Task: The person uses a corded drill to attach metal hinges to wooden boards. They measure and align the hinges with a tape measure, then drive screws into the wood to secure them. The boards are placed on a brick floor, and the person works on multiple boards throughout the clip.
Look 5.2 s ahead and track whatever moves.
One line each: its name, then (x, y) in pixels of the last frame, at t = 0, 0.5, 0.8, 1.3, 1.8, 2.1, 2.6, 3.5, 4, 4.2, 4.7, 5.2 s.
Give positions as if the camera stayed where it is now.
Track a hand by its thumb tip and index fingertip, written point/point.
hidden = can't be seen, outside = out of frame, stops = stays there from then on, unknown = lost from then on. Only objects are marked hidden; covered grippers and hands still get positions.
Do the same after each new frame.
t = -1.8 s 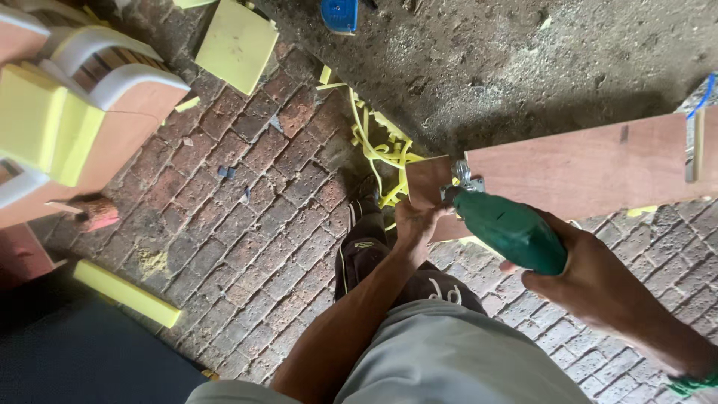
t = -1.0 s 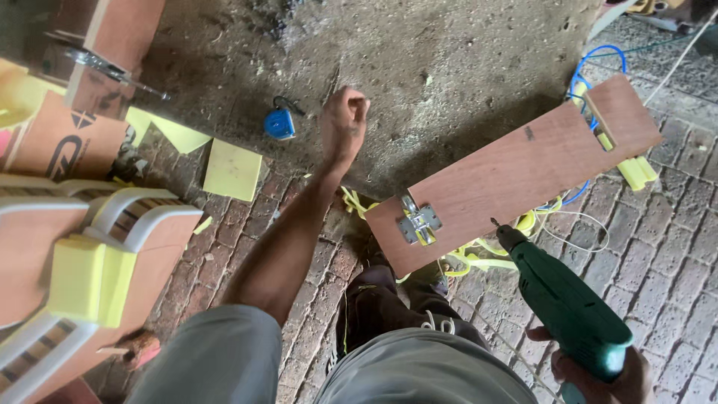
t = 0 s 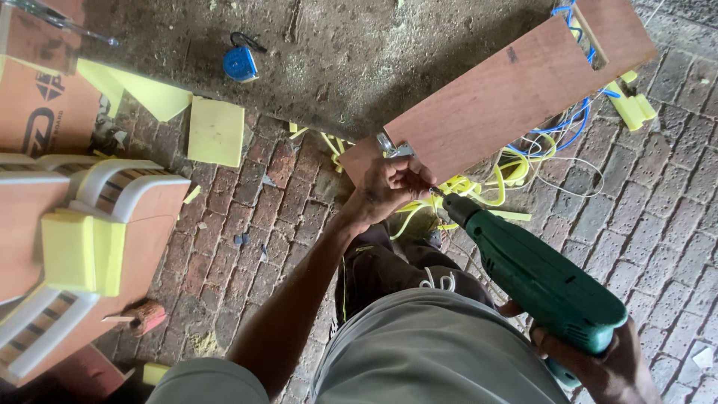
green corded drill: (541, 281) (534, 282) (510, 235) (504, 209) (484, 206) (482, 183) (573, 176) (553, 254) (552, 256) (549, 255) (538, 256) (538, 260)
left hand: (428, 190)/(429, 182) (433, 202)/(442, 192) (366, 170)/(332, 159) (399, 179)/(387, 178) (401, 176)/(386, 173) (397, 172)/(388, 169) (386, 166)/(361, 164) outside outside (356, 25)/(351, 33) (394, 113)/(388, 114) (398, 180)/(397, 173)
right hand: (538, 341)/(537, 300) (537, 340)/(530, 294) (519, 281)/(525, 230) (513, 251)/(515, 205) (510, 246)/(496, 176) (505, 216)/(493, 158) (564, 224)/(556, 196) (529, 294)/(553, 261) (528, 295)/(548, 258) (528, 297)/(545, 253) (527, 312)/(531, 268) (540, 325)/(536, 284)

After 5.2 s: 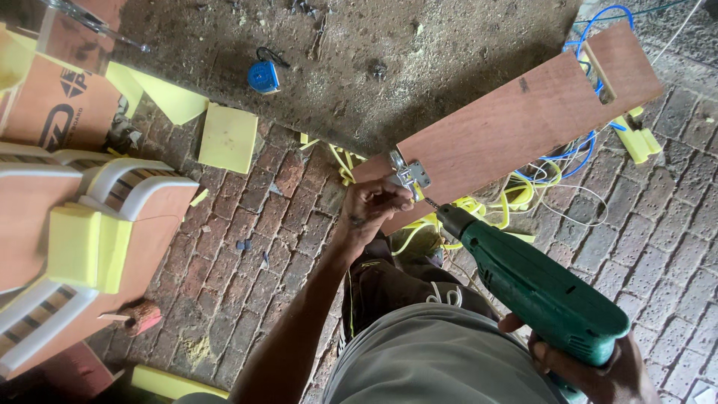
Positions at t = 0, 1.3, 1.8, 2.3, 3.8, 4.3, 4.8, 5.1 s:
green corded drill: (543, 290) (476, 241) (464, 231) (437, 227) (569, 394) (602, 379) (658, 348) (619, 234)
slotted plywood board: (510, 129) (507, 125) (502, 125) (509, 131) (502, 140) (465, 131) (495, 147) (498, 137)
left hand: (409, 201)/(408, 195) (407, 211)/(387, 201) (414, 209)/(408, 205) (419, 211)/(415, 209) (515, 160)/(524, 156) (510, 114)/(493, 84) (409, 152)/(389, 121) (345, 189)/(316, 187)
right hand: (543, 354)/(540, 313) (499, 290)/(493, 243) (485, 276)/(476, 228) (470, 281)/(465, 216) outside/(558, 384) (574, 402)/(584, 378) (621, 371)/(635, 345) (587, 271)/(640, 217)

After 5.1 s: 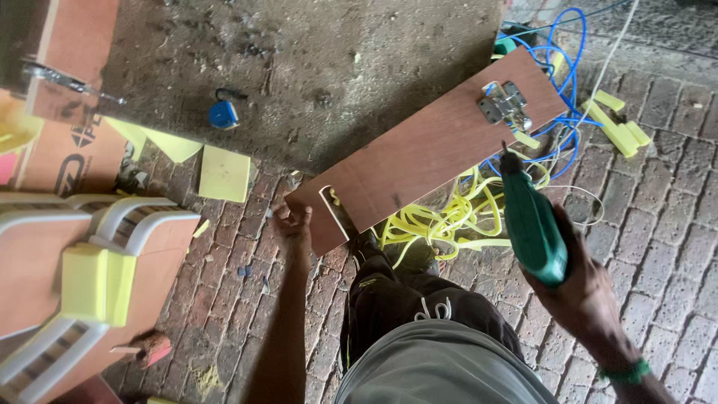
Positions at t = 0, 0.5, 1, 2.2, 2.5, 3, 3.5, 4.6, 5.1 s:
green corded drill: (534, 227) (430, 108) (427, 137) stops
slotted plywood board: (426, 146) (410, 157) (400, 185) stops
metal hinge with lever: hidden hidden hidden outside outside outside outside (273, 27) (318, 159)
metal hinge with lever: hidden hidden hidden hidden hidden hidden (245, 13) outside outside
left hand: (310, 207)/(285, 207) (303, 211)/(294, 208) (216, 73)/(203, 64) outside outside outside outside (242, 15)/(248, 3) (276, 140)/(294, 139)
right hand: (526, 267)/(564, 209) (444, 156)/(445, 91) (417, 201)/(441, 170) (405, 340)/(425, 329) (406, 356)/(424, 348) (419, 337)/(428, 326) (420, 343)/(429, 328) (421, 341)/(429, 330) (363, 275)/(388, 244)

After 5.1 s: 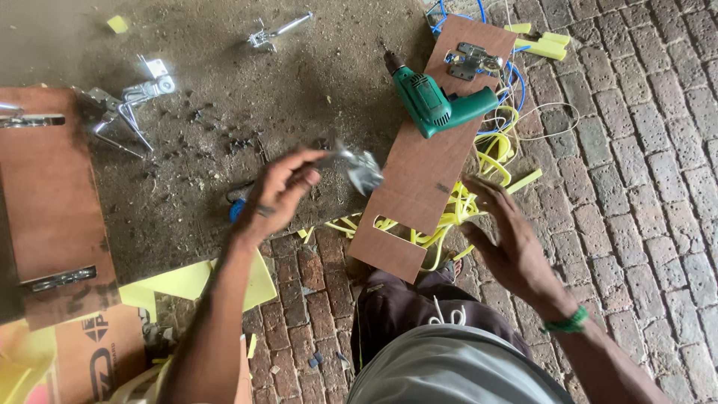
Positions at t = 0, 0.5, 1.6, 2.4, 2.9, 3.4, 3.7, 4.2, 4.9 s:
slotted plywood board: (429, 155) (429, 155) (445, 158) (446, 157) (444, 159) (443, 160) (431, 159) stops
metal hinge with lever: (357, 168) (450, 231) (415, 228) (412, 229) stops
blue tape measure: (237, 210) (237, 210) (237, 210) (237, 210) (237, 210) (237, 210) (237, 210) (264, 227) (335, 213)
left hand: (315, 173)/(327, 165) (352, 217)/(336, 206) (394, 254)/(391, 254) (392, 254)/(393, 252) (392, 256)/(394, 251) (394, 254)/(393, 254) (345, 247)/(335, 231) (284, 244)/(282, 215) (356, 215)/(354, 212)
right hand: (467, 229)/(468, 190) (471, 248)/(476, 229) (425, 240)/(427, 223) (421, 241)/(425, 225) (423, 241)/(425, 224) (422, 240)/(425, 224) (427, 250)/(441, 219) (372, 265)/(376, 243) (413, 238)/(416, 230)

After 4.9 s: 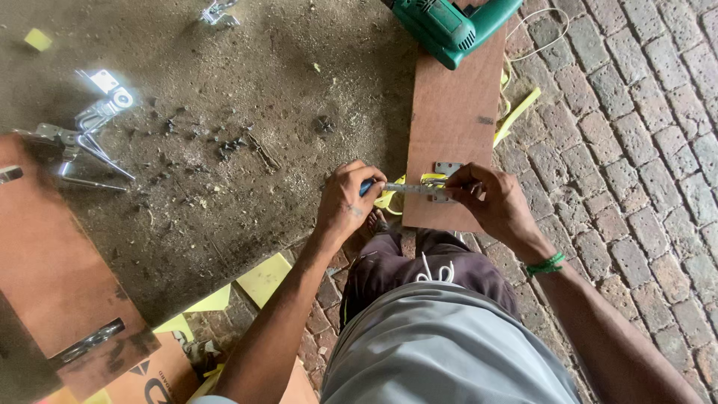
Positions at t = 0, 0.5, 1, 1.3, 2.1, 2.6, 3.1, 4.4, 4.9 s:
metal hinge with lever: (447, 182) (452, 183) (450, 182) (450, 183) (449, 183) (448, 181) (448, 181) (447, 181) (447, 160)
blue tape measure: (366, 186) (362, 163) (365, 164) (365, 165) (365, 164) (364, 163) (358, 167) (362, 188) (281, 180)
left hand: (382, 182)/(378, 180) (375, 160)/(370, 161) (379, 160)/(373, 162) (379, 163)/(373, 164) (380, 160)/(373, 162) (379, 161)/(373, 162) (375, 163)/(369, 166) (376, 188)/(370, 188) (300, 175)/(292, 176)
right hand: (453, 191)/(453, 181) (463, 200)/(462, 174) (456, 196)/(454, 175) (456, 197)/(453, 176) (455, 196)/(452, 175) (456, 195)/(451, 175) (456, 195)/(452, 174) (456, 194)/(452, 173) (498, 179)/(501, 136)

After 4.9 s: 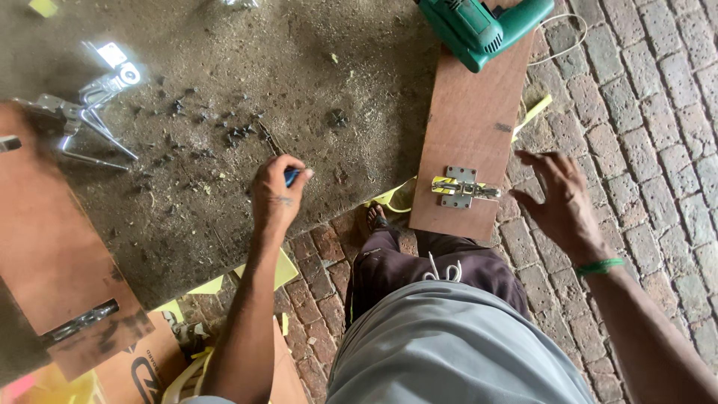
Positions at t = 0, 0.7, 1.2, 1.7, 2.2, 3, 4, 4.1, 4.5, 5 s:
green corded drill: (471, 29) (463, 8) outside outside outside (663, 82) (532, 94) (529, 93) (516, 96) (476, 111)
slotted plywood board: (479, 101) (479, 101) (479, 101) (479, 101) (479, 101) (479, 101) (460, 35) (459, 37) (458, 40) (469, 34)
metal hinge with lever: (462, 189) (462, 189) (462, 189) (462, 189) (462, 189) (462, 189) (445, 155) (445, 155) (446, 155) (452, 154)
blue tape measure: (291, 176) (239, 186) (239, 186) (239, 186) (239, 186) hidden hidden hidden hidden hidden
left hand: (308, 170)/(299, 170) (344, 111)/(334, 98) (327, 101)/(329, 101) (383, 125)/(379, 120) (481, 142)/(480, 132) (461, 137)/(460, 128) (446, 165)/(427, 174) (446, 165)/(428, 173) (446, 166)/(429, 175) (448, 165)/(440, 170)
right hand: (509, 191)/(516, 149) (506, 41)/outside (505, 33)/outside outside/(700, 79) outside (713, 105)/(659, 84) (613, 94)/(586, 81) (612, 99)/(583, 80) (603, 95)/(575, 82) (580, 99)/(514, 75)

